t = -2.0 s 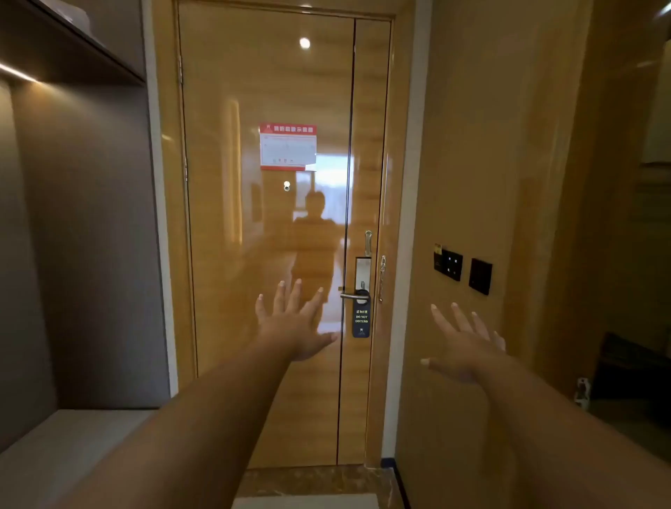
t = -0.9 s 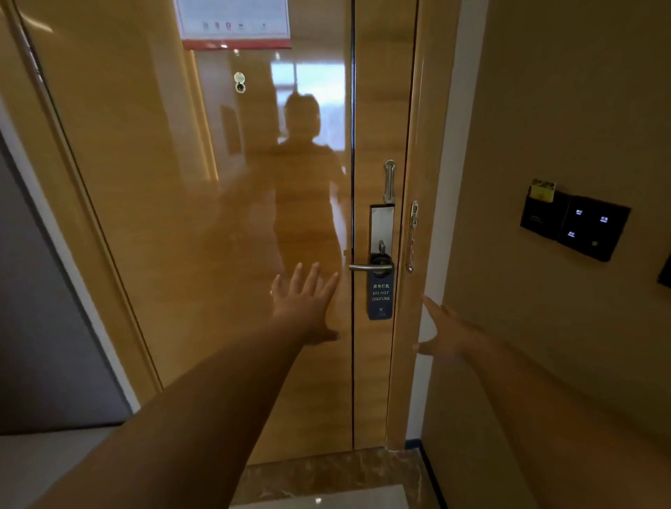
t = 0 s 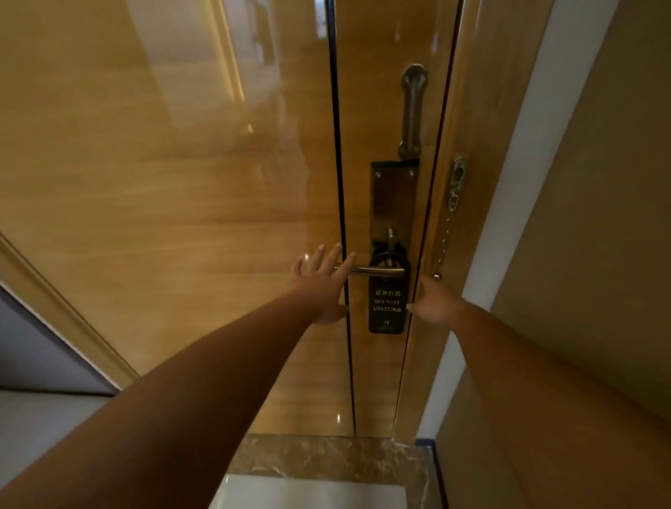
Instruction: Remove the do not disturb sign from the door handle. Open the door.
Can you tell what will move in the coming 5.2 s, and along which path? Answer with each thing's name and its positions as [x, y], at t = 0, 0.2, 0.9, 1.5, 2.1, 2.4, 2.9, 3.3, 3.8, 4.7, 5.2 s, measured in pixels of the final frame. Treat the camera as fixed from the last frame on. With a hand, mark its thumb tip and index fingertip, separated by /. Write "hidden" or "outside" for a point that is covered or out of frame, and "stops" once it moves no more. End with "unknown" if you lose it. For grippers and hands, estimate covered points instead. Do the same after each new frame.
dark do not disturb sign: [388, 296] [388, 294] [395, 316] [327, 315] [401, 340] [443, 352] [432, 333] [414, 325] [425, 337] outside hidden
wooden door with lever handle: [241, 199] [241, 199] [241, 199] [241, 199] [241, 199] [265, 203] [292, 217] [282, 221] [270, 233] outside outside
left hand: [351, 307]/[355, 250] [350, 309]/[352, 255] [333, 296]/[336, 247] [293, 257]/[299, 251] [364, 278]/[358, 274] [386, 275]/[377, 278] [396, 286]/[389, 291] [399, 283]/[390, 296] [381, 353]/[376, 361] outside outside
right hand: [406, 305]/[407, 281] [394, 303]/[400, 279] [399, 282]/[403, 283] [328, 287]/[329, 286] [405, 301]/[409, 307] [448, 310]/[453, 317] [441, 293]/[443, 298] [432, 285]/[429, 288] [437, 291]/[428, 294] outside unknown

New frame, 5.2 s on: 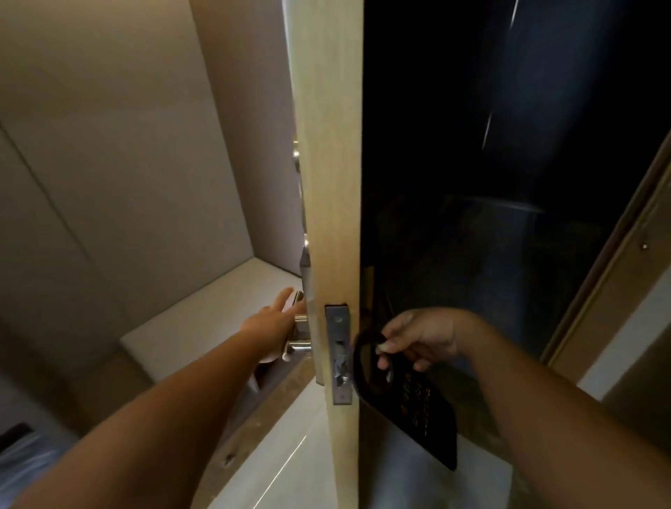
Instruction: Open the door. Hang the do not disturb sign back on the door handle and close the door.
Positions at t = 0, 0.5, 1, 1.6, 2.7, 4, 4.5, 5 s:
dark do not disturb sign: [410, 400] [318, 340] [268, 312] [239, 335] [202, 363] hidden hidden hidden
wooden door with lever handle: [327, 241] [261, 216] [226, 224] [213, 226] [228, 221] [462, 197] [529, 181] [539, 145]
left hand: [288, 348]/[305, 305] [165, 298]/[178, 301] [67, 260]/[105, 268] [93, 243]/[57, 259] [56, 279]/[98, 293] [420, 348]/[429, 316] [516, 330]/[515, 288] [549, 287]/[550, 269]
right hand: [380, 352]/[378, 353] [281, 295]/[291, 301] [248, 274]/[258, 281] [218, 300]/[227, 305] [254, 280]/[256, 283] [638, 315]/outside [669, 305]/outside [620, 265]/outside

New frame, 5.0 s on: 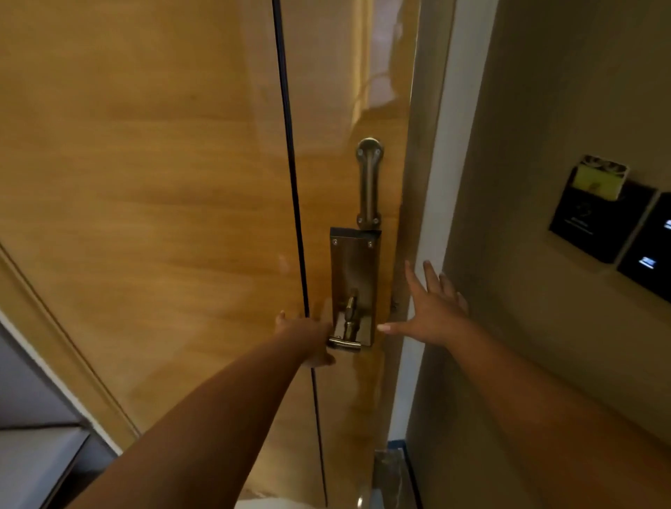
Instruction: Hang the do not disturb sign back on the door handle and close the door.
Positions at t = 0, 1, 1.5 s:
wooden door with lever handle: [220, 231] [277, 226] [279, 232]
left hand: [332, 359]/[328, 330] [355, 286]/[353, 287] [355, 282]/[353, 284]
right hand: [378, 327]/[407, 256] [390, 297]/[411, 248] [381, 302]/[403, 253]

